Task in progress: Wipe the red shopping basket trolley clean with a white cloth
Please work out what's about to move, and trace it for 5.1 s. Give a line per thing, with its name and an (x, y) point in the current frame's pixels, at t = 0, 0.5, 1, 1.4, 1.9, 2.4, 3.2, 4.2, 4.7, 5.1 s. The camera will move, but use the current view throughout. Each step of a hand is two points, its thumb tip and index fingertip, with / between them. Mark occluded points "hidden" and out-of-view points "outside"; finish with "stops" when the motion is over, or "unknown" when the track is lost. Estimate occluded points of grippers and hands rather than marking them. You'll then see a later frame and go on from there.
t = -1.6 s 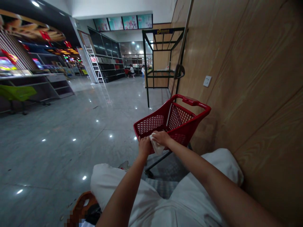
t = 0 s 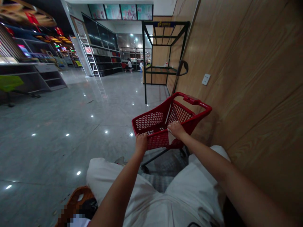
red shopping trolley: (167, 124) (165, 124) (163, 123) (162, 126) (160, 125) (155, 122) (150, 121) (150, 104) (147, 102) (140, 99)
white cloth: (171, 134) (180, 129) (171, 133) (199, 126) (195, 126) (175, 119) (171, 106) (161, 108) (162, 106) (157, 100)
left hand: (147, 138)/(147, 137) (142, 136)/(142, 135) (159, 135)/(158, 124) (158, 142)/(158, 128) (153, 137)/(154, 125) (153, 125)/(152, 114) (172, 122)/(163, 123) (149, 108)/(148, 112) (144, 106)/(143, 109) (153, 97)/(151, 94)
right hand: (168, 129)/(168, 129) (178, 124)/(175, 123) (166, 127)/(163, 127) (203, 125)/(194, 121) (195, 126)/(188, 122) (177, 126)/(170, 122) (173, 113)/(166, 110) (154, 104)/(154, 102) (162, 98)/(159, 100) (152, 100)/(150, 100)

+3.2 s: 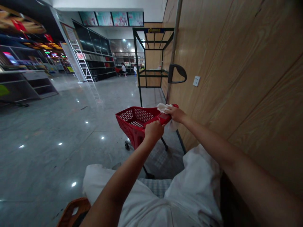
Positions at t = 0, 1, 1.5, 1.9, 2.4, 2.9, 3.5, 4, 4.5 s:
red shopping trolley: (144, 125) (143, 108) (141, 106) (134, 103) (133, 103) (134, 105) (138, 109) (140, 113) (138, 113)
white cloth: (164, 109) (155, 111) (156, 109) (151, 104) (148, 108) (155, 104) (148, 115) (151, 119) (154, 122)
left hand: (165, 125)/(158, 126) (143, 112)/(142, 116) (137, 110)/(137, 114) (146, 101)/(145, 98) (145, 103)/(143, 107) (140, 107)/(139, 112) (134, 106)/(137, 106) (135, 116)/(134, 121) (131, 115)/(131, 120)
right hand: (166, 115)/(159, 113) (147, 108)/(147, 106) (156, 101)/(153, 103) (146, 104)/(144, 104) (149, 107)/(145, 104) (157, 101)/(154, 102) (143, 112)/(141, 115) (142, 116)/(140, 119) (150, 117)/(151, 120)

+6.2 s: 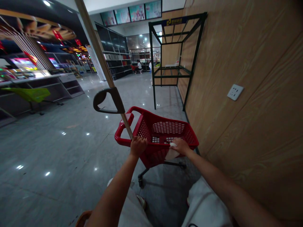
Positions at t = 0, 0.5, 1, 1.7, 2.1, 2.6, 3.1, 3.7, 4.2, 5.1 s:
red shopping trolley: (158, 137) (161, 137) (162, 137) (158, 132) (154, 132) (151, 132) (151, 133) (151, 132) (152, 131) (151, 128)
white cloth: (172, 151) (153, 151) (155, 150) (176, 157) (177, 160) (178, 152) (171, 160) (169, 160) (161, 161) (166, 153)
left hand: (146, 139)/(144, 143) (146, 137)/(145, 142) (148, 137)/(146, 140) (169, 142)/(169, 141) (168, 149)/(168, 150) (161, 153)/(164, 148) (154, 151)/(152, 141) (151, 151)/(151, 142) (148, 146)/(147, 137) (163, 154)/(159, 143)
right hand: (169, 147)/(172, 144) (153, 147)/(151, 142) (154, 145)/(152, 140) (176, 151)/(173, 147) (181, 161)/(174, 157) (182, 153)/(175, 149) (173, 157)/(165, 152) (172, 157)/(163, 152) (163, 158)/(155, 153) (163, 144)/(164, 134)

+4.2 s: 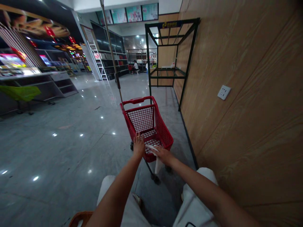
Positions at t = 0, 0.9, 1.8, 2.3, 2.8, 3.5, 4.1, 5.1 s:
red shopping trolley: (148, 129) (147, 126) (148, 128) (149, 128) (149, 128) (149, 128) (149, 130) (161, 127)
white cloth: (156, 157) (160, 149) (164, 151) (162, 154) (160, 156) (167, 150) (154, 152) (162, 147)
left hand: (144, 144)/(143, 135) (158, 151)/(154, 140) (156, 155)/(154, 145) (153, 154)/(153, 145) (153, 153)/(155, 145) (154, 154)/(154, 150) (132, 150)/(132, 142) (157, 156)/(155, 153)
right hand: (157, 154)/(150, 149) (158, 141)/(159, 131) (165, 148)/(161, 145) (161, 149)/(160, 148) (160, 150)/(158, 148) (168, 146)/(164, 144) (158, 154)/(151, 153) (157, 150)/(155, 148)

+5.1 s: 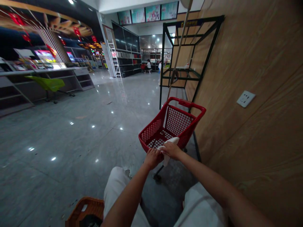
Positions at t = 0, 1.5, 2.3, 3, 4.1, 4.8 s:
red shopping trolley: (169, 129) (183, 139) (184, 141) (185, 138) (179, 137) (180, 140)
white cloth: (169, 148) (179, 148) (178, 148) (158, 151) (210, 139) (206, 144)
left hand: (162, 157)/(161, 153) (179, 148)/(176, 140) (158, 148)/(156, 153) (154, 149)/(153, 151) (161, 147)/(159, 145) (160, 150)/(157, 146)
right hand: (162, 151)/(161, 148) (184, 142)/(181, 134) (176, 150)/(176, 147) (157, 154)/(157, 149) (199, 144)/(198, 139) (205, 146)/(202, 141)

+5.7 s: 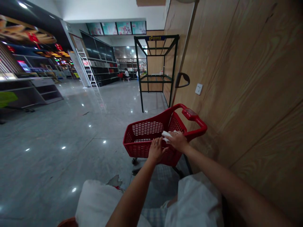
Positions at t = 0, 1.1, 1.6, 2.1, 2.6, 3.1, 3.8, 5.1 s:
red shopping trolley: (162, 137) (143, 143) (136, 148) (133, 148) (134, 145) (134, 145) stops
white cloth: (167, 136) (171, 137) (160, 132) (159, 124) (158, 126) (156, 128) (162, 121) (166, 120)
left hand: (167, 146)/(163, 138) (169, 138)/(166, 131) (166, 145)/(162, 148) (165, 151)/(157, 153) (160, 148)/(153, 151) (158, 146)/(154, 149) stops
right hand: (167, 141)/(164, 136) (173, 143)/(167, 137) (164, 137)/(159, 134) (162, 130)/(157, 128) (161, 131)/(153, 126) (161, 132)/(154, 131) (164, 125)/(157, 123) (166, 124)/(162, 121)

